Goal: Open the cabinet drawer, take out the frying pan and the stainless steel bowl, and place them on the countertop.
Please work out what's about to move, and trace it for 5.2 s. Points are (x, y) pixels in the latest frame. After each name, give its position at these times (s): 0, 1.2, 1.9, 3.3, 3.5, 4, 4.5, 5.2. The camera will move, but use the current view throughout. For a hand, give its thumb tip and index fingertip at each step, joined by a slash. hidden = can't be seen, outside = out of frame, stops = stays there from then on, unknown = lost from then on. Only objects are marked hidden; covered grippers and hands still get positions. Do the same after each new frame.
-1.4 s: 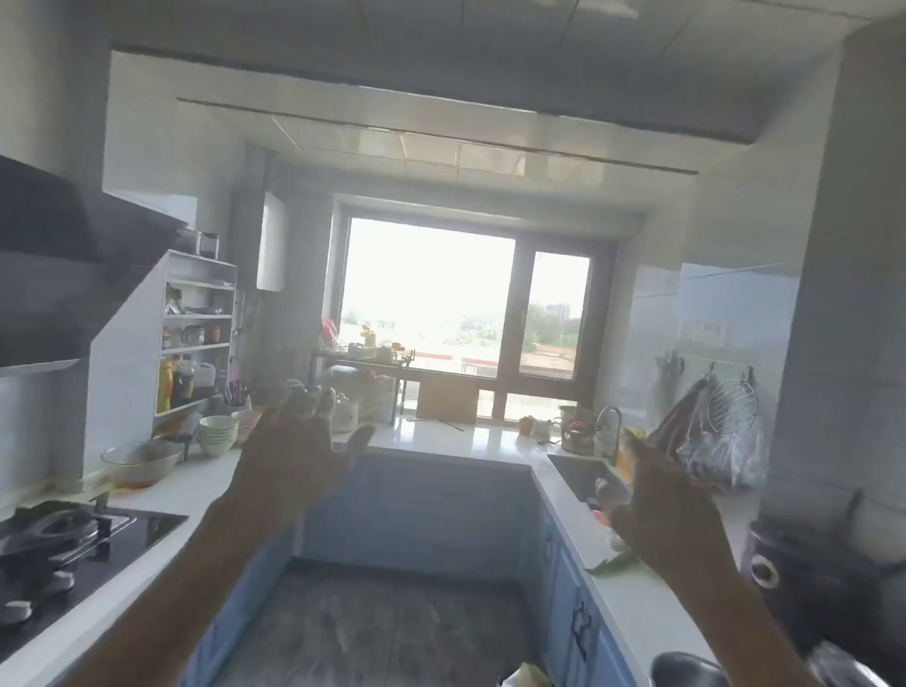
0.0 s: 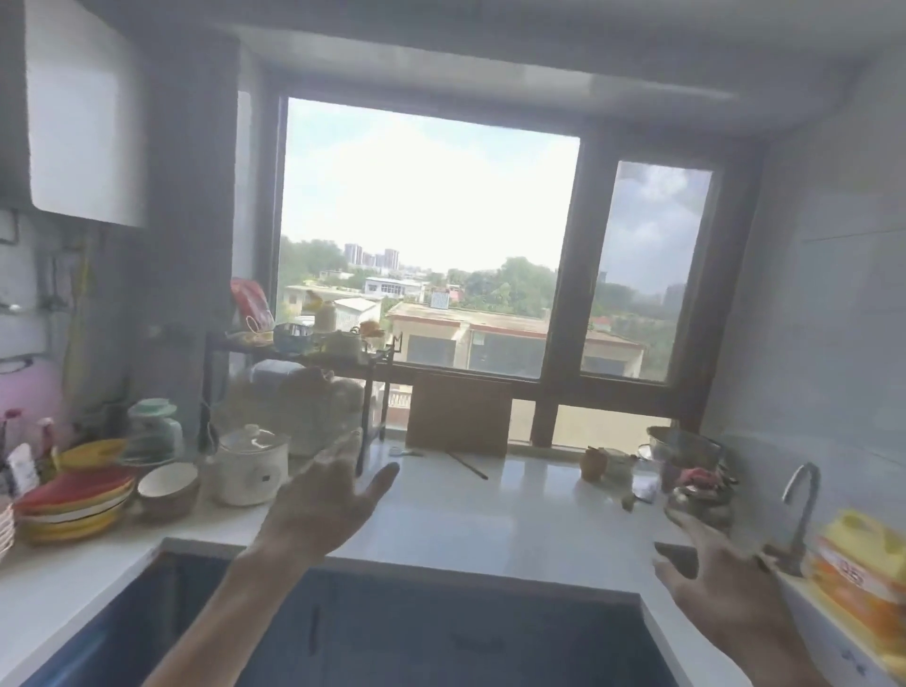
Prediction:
blue cabinet drawer with wire rack: (478, 637) (475, 634) (472, 639) outside outside outside outside outside
left hand: (396, 456)/(366, 415) (476, 653)/(474, 649) (474, 663)/(475, 665) outside outside outside outside (496, 682)/(497, 686)
right hand: (648, 555)/(662, 504) (480, 650)/(479, 652) (486, 667)/(481, 668) outside outside outside outside outside/(581, 681)

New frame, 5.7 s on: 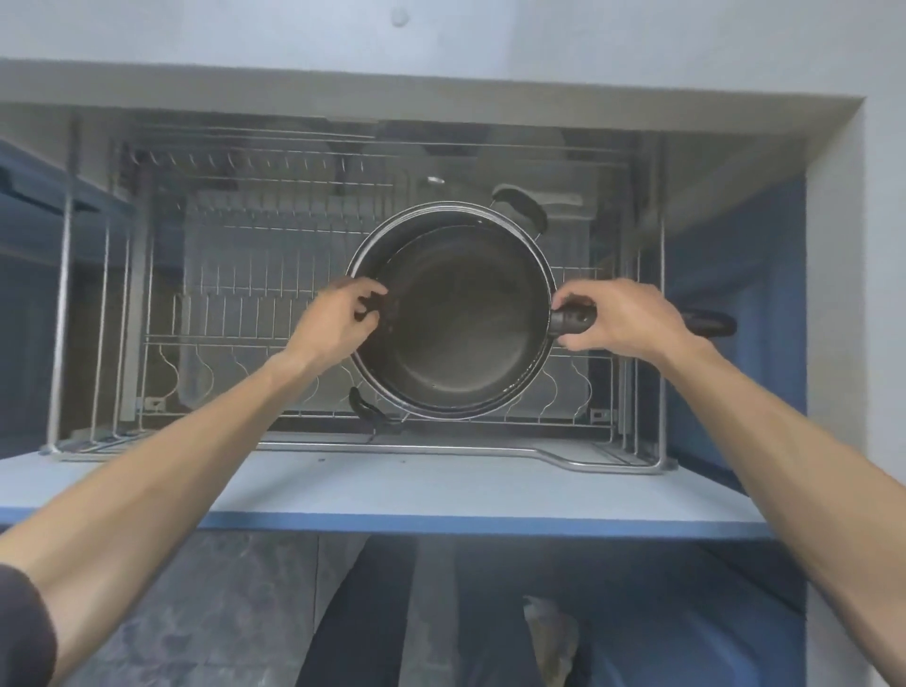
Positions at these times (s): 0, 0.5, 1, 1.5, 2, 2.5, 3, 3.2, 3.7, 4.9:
black frying pan: (453, 312) (446, 339) (100, 46) outside outside stops
stainless steel bowl with two black handles: hidden hidden (452, 322) (452, 322) (452, 322) (450, 308) (450, 343) (428, 380) (667, 57) outside
left hand: (376, 313)/(386, 291) (297, 313)/(305, 288) outside outside (85, 198)/(85, 179) (381, 432)/(388, 409) (328, 434)/(341, 422) (217, 453)/(247, 431) outside (294, 360)/(337, 321)
right hand: (559, 342)/(555, 308) (606, 398)/(608, 345) (435, 36)/outside outside (446, 90)/(442, 67) (537, 298)/(516, 273) (557, 354)/(542, 316) (565, 410)/(555, 360) outside outside

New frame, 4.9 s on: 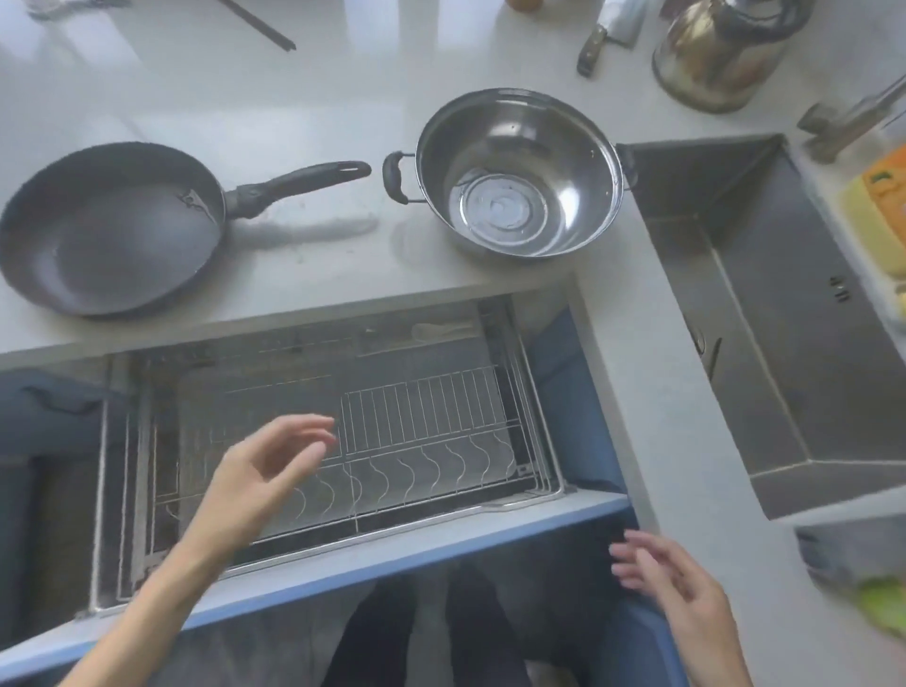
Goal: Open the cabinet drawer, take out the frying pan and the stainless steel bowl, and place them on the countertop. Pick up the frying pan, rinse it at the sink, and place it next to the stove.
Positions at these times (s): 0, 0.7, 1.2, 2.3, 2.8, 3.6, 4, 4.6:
blue cabinet drawer with wire rack: (347, 545) (347, 545) (344, 545) (326, 375) (323, 354) (216, 367) stops
black frying pan: (113, 229) (113, 229) (113, 229) (113, 229) (113, 229) (113, 229) (115, 233) (174, 180)
left hand: (329, 452)/(345, 432) outside (323, 616)/(326, 580) (321, 423)/(320, 405) (315, 382)/(315, 363) outside outside (25, 117)/(73, 87)
right hand: (649, 580)/(615, 545) outside (377, 603)/(373, 573) (346, 406)/(342, 409) (338, 365)/(329, 364) (202, 207)/(182, 180) (243, 212)/(231, 187) (367, 225)/(361, 167)

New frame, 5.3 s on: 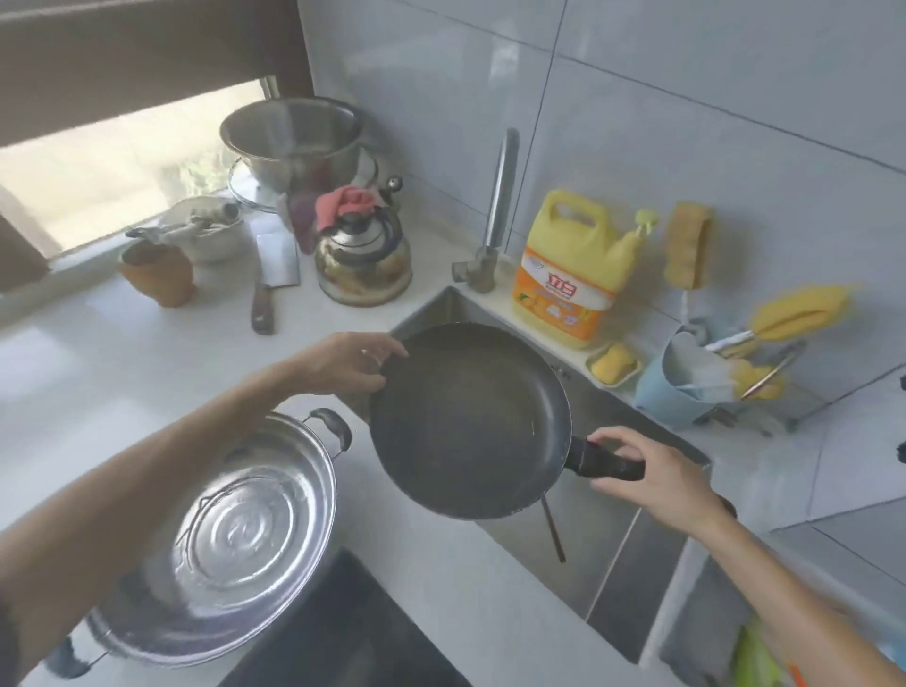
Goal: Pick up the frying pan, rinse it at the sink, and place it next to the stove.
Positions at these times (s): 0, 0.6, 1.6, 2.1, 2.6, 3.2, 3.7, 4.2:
black frying pan: (470, 421) (465, 426) (458, 442) (458, 442) (472, 420) (477, 399) (448, 408) (481, 377)
left hand: (388, 383)/(410, 359) (415, 389)/(430, 376) (470, 272)/(456, 274) (453, 282)/(439, 276) (427, 394)/(435, 390) (420, 408)/(429, 357) (410, 361)/(424, 359) (419, 377)/(435, 372)
right hand: (589, 485)/(589, 444) (528, 476)/(532, 452) (513, 481)/(518, 464) (514, 482)/(518, 464) (519, 479)/(527, 459) (547, 420)/(546, 400) (506, 455)/(511, 443) (553, 418)/(556, 397)

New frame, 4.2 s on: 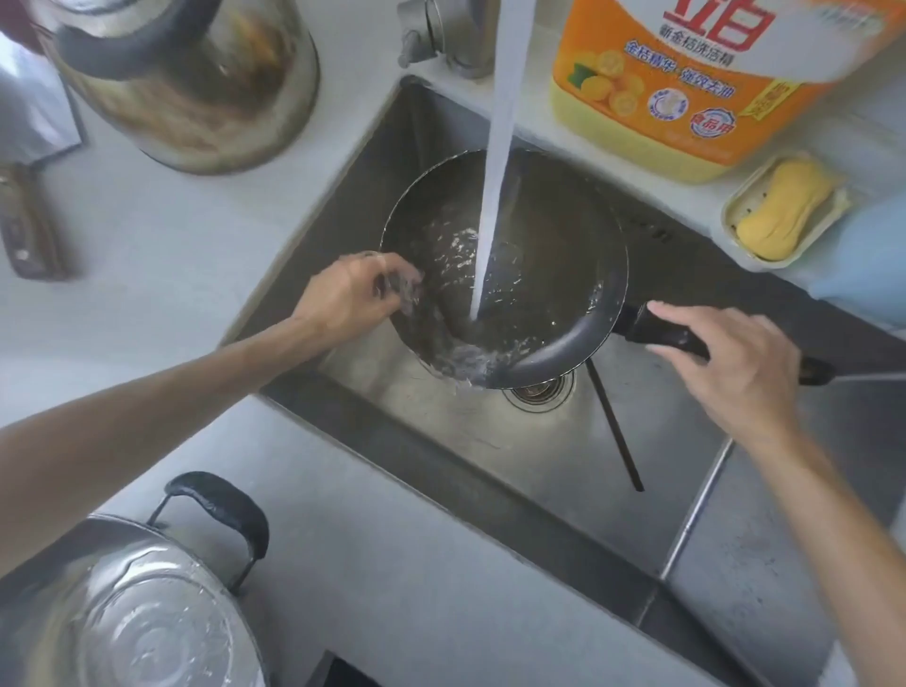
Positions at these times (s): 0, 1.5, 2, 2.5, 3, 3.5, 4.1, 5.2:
black frying pan: (504, 268) (474, 317) (481, 330) (485, 297) (504, 260) (508, 298) (466, 316) (481, 346)
left hand: (391, 293)/(417, 276) (366, 341)/(399, 340) (390, 273)/(428, 272) (374, 303)/(381, 282) (391, 266)/(385, 247) (377, 257)/(405, 223) (367, 241)/(386, 206) (394, 298)/(401, 267)
right hand: (654, 343)/(660, 301) (635, 348)/(622, 308) (584, 427)/(593, 388) (638, 357)/(639, 318) (661, 352)/(674, 315) (641, 380)/(640, 326) (568, 396)/(565, 349) (609, 382)/(599, 335)

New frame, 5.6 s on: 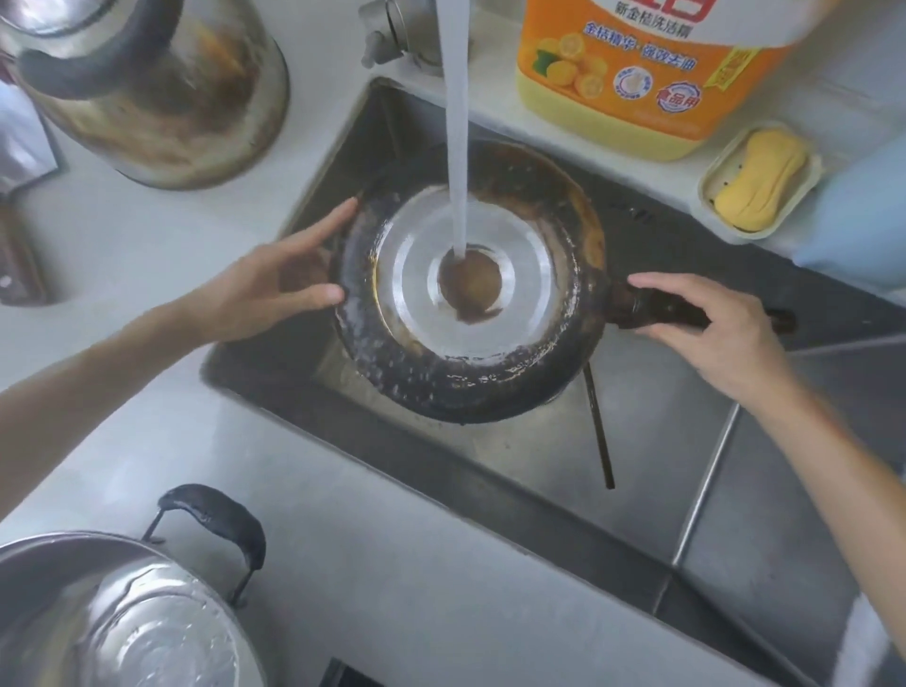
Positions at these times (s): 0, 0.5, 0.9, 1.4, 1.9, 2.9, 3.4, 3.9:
black frying pan: (469, 280) (420, 315) (474, 280) (452, 310) (459, 286) (470, 337) (466, 348) (467, 350)
left hand: (348, 285)/(355, 196) (314, 251)/(328, 218) (358, 304)/(359, 211) (357, 272)/(369, 232) (346, 287)/(352, 204) (376, 314)/(383, 320) (390, 335)/(392, 301) (382, 51)/(364, 5)
right hand: (629, 333)/(625, 275) (567, 364)/(549, 314) (631, 340)/(630, 286) (575, 358)/(563, 304) (603, 343)/(600, 299) (572, 393)/(578, 362) (570, 388)/(567, 358) (570, 394)/(567, 361)

